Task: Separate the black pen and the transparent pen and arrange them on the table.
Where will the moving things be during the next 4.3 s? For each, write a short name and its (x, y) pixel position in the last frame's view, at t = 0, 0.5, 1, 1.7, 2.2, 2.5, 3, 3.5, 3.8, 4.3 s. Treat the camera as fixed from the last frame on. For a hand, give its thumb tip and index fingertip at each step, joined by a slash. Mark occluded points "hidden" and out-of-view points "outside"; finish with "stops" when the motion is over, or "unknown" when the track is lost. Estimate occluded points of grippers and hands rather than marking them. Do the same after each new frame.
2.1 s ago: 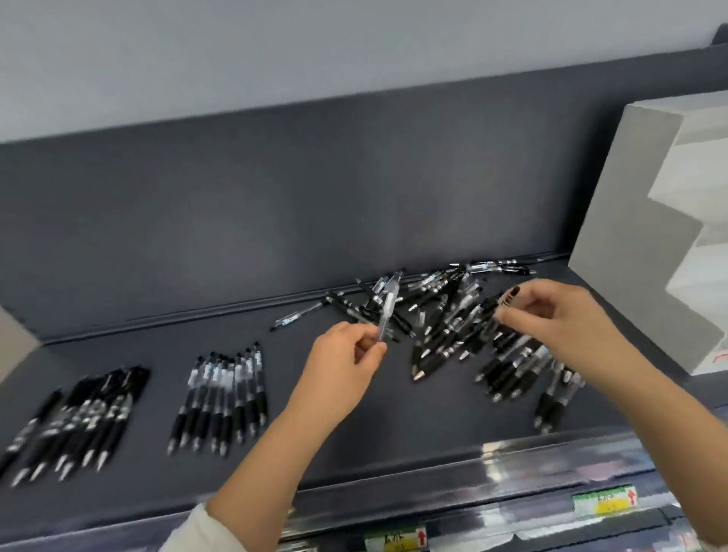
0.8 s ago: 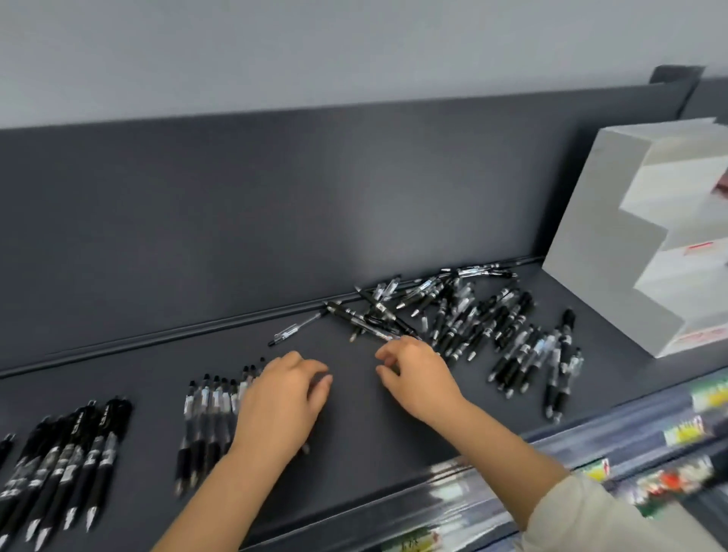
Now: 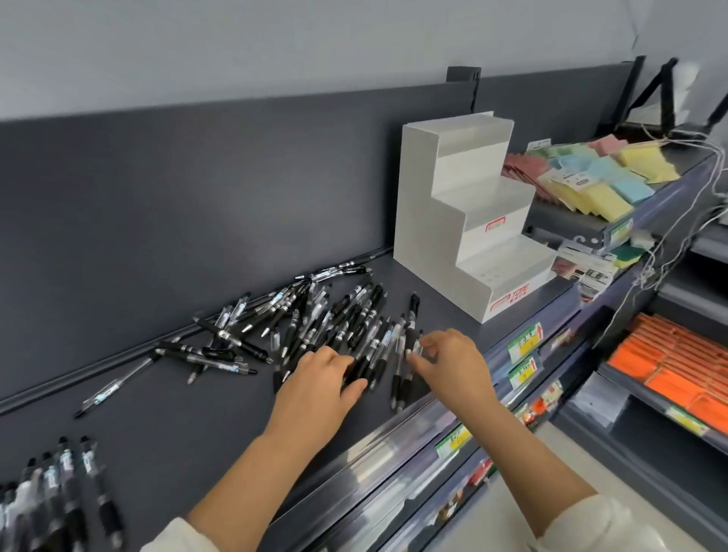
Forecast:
transparent pen with black grip: (383, 356) (383, 356) (394, 355) (389, 351) (378, 366) (359, 357) (167, 388) outside outside hidden
transparent pen with black grip: (409, 370) (409, 370) (421, 355) (433, 347) (429, 346) (416, 335) (243, 393) (95, 486) (77, 495) (86, 496)
left hand: (367, 369)/(355, 344) (361, 364)/(353, 337) (416, 381)/(389, 363) (394, 363)/(383, 343) (355, 384)/(357, 372) (354, 364)/(333, 369) (152, 420)/(144, 445) outside outside outside
right hand: (409, 348)/(419, 337) (404, 349)/(424, 340) (411, 355)/(427, 337) (424, 338)/(442, 325) (420, 345)/(439, 347) (409, 328)/(416, 331) (232, 387)/(234, 373) (82, 476)/(89, 452) (67, 486)/(76, 465) (59, 484)/(75, 462)

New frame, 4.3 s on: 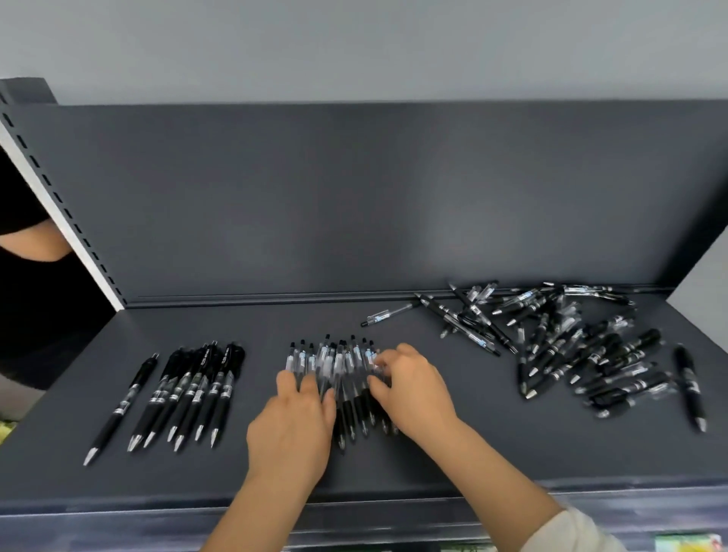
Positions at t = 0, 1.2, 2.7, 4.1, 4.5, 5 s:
black pen with silver band: (690, 387) (692, 388) (681, 363) (350, 360) (268, 356) (230, 392)
black pen with silver band: hidden hidden (594, 376) (258, 338) (193, 363) (189, 377)
left hand: (331, 382)/(315, 371) (554, 383)/(536, 350) (622, 359)/(604, 368) (253, 332)/(262, 336) (195, 354)/(200, 344) (202, 354)/(196, 338)
right hand: (369, 367)/(373, 357) (679, 397)/(692, 380) (703, 389)/(703, 396) (369, 377)/(369, 378) (273, 363)/(270, 359) (213, 381)/(220, 365)

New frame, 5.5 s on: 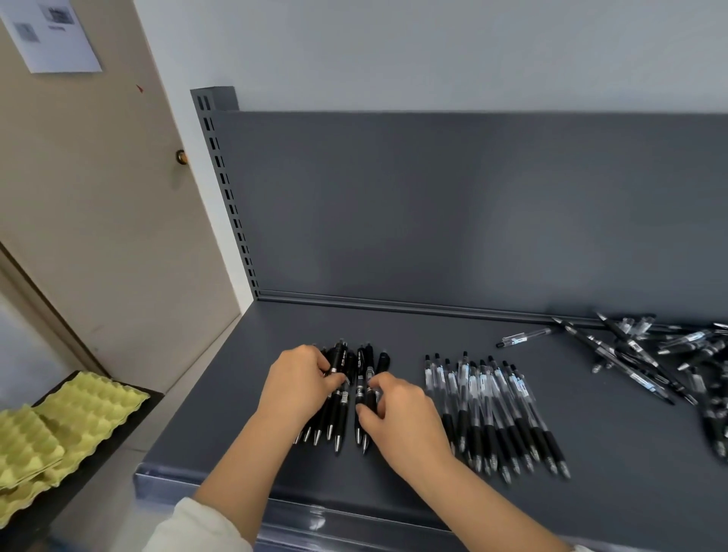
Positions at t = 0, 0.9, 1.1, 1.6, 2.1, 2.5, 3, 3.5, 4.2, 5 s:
transparent pen with black grip: hidden hidden (710, 412) (710, 412) (719, 405) (707, 404) (572, 374) (513, 405) hidden hidden
black pen with silver band: hidden hidden hidden outside outside outside outside (597, 387) (526, 380) (388, 369)
transparent pen with black grip: hidden hidden (633, 365) (633, 365) (633, 365) (633, 365) (633, 365) (633, 365) (631, 364) (534, 346)
left hand: (342, 369)/(328, 364) (382, 348)/(379, 341) (461, 356)/(459, 345) (699, 423)/(686, 403) outside/(703, 404) (701, 418)/(682, 409) (565, 389)/(563, 385) (530, 408)/(523, 407) (537, 367)/(538, 377) (394, 363)/(391, 369)
right hand: (358, 395)/(366, 376) (436, 369)/(435, 352) (552, 381)/(549, 363) outside outside outside outside/(717, 405) (604, 404)/(604, 392) (640, 393)/(632, 361) (572, 359)/(568, 356)

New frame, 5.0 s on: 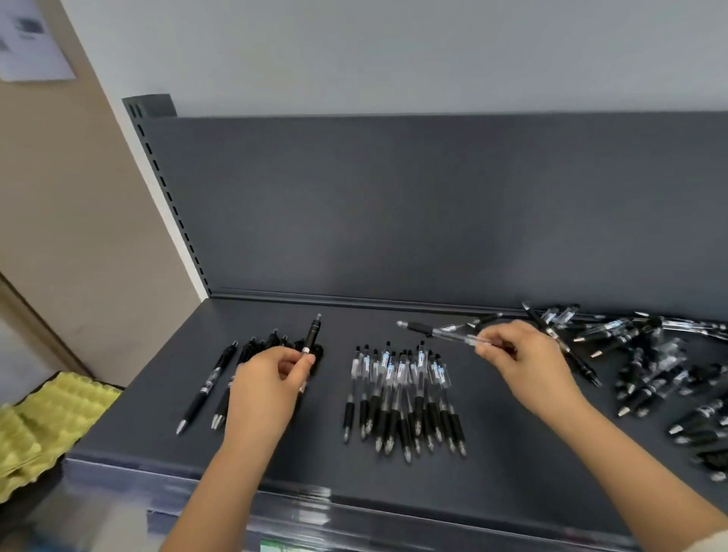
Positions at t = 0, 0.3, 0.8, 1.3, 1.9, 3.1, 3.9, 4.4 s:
black pen with silver band: (305, 359) (275, 364) (265, 375) hidden hidden hidden hidden hidden
transparent pen with black grip: (447, 335) (386, 376) (374, 395) (365, 389) hidden hidden hidden hidden
transparent pen with black grip: (459, 327) (459, 327) (459, 327) (459, 327) (463, 325) (407, 330) hidden hidden
black pen with silver band: hidden hidden (487, 362) (487, 362) (499, 364) (502, 366) (516, 349) (508, 331)
left hand: (309, 352)/(307, 358) (279, 351)/(275, 359) (282, 357)/(274, 353) (317, 371)/(312, 361) (437, 343)/(430, 332) (392, 293)/(401, 296) (449, 338)/(442, 327) (491, 350)/(487, 342)
right hand: (477, 346)/(474, 344) (416, 363)/(410, 358) (396, 361)/(377, 362) (390, 369)/(363, 354) (498, 389)/(517, 368) (514, 391)/(525, 388) (540, 341)/(543, 337) (594, 367)/(611, 355)

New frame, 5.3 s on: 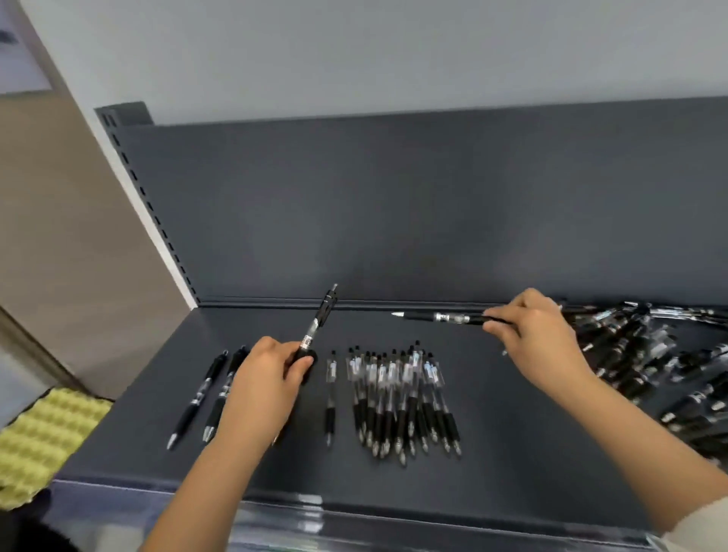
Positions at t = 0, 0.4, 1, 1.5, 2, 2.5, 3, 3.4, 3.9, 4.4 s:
black pen with silver band: (312, 332) (216, 377) (216, 393) hidden hidden hidden hidden hidden hidden hidden
black pen with silver band: (448, 318) (302, 404) (304, 400) hidden hidden hidden hidden hidden hidden hidden
black pen with silver band: outside outside outside outside outside outside outside outside (682, 383) (497, 380)
left hand: (305, 352)/(305, 351) (214, 394)/(212, 375) (222, 393)/(221, 377) (266, 373)/(266, 365) (500, 386)/(502, 376) (685, 413)/(678, 393) outside/(727, 410) outside/(719, 408) (681, 380)/(687, 374) (507, 334)/(508, 344)
right hand: (487, 321)/(484, 310) (318, 366)/(306, 357) (292, 355)/(278, 337) (375, 347)/(370, 332) (649, 403)/(640, 385) outside outside outside outside outside

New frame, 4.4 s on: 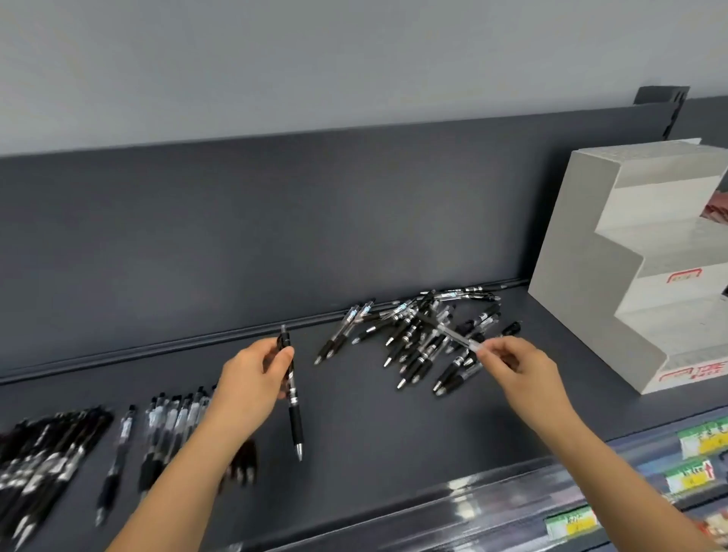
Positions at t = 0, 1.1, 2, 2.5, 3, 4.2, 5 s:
black pen with silver band: (291, 393) (84, 454) (88, 470) hidden hidden hidden hidden
transparent pen with black grip: (453, 335) (265, 413) (259, 424) (255, 422) (255, 422) (255, 422) hidden
black pen with silver band: hidden hidden hidden hidden (418, 359) (407, 363) (287, 333)
transparent pen with black grip: (466, 374) (466, 374) (466, 374) (466, 374) hidden (472, 385) (418, 349)
left hand: (289, 346)/(293, 356) (82, 397)/(86, 412) (90, 415)/(86, 416) (123, 411)/(115, 386) (341, 369)/(345, 350) (396, 372)/(395, 360) (261, 367)/(266, 359)
right hand: (479, 349)/(477, 355) (248, 371)/(270, 366) (240, 389)/(256, 371) (274, 380)/(284, 358) (442, 362)/(444, 350) (504, 378)/(503, 374) (428, 323)/(431, 324)

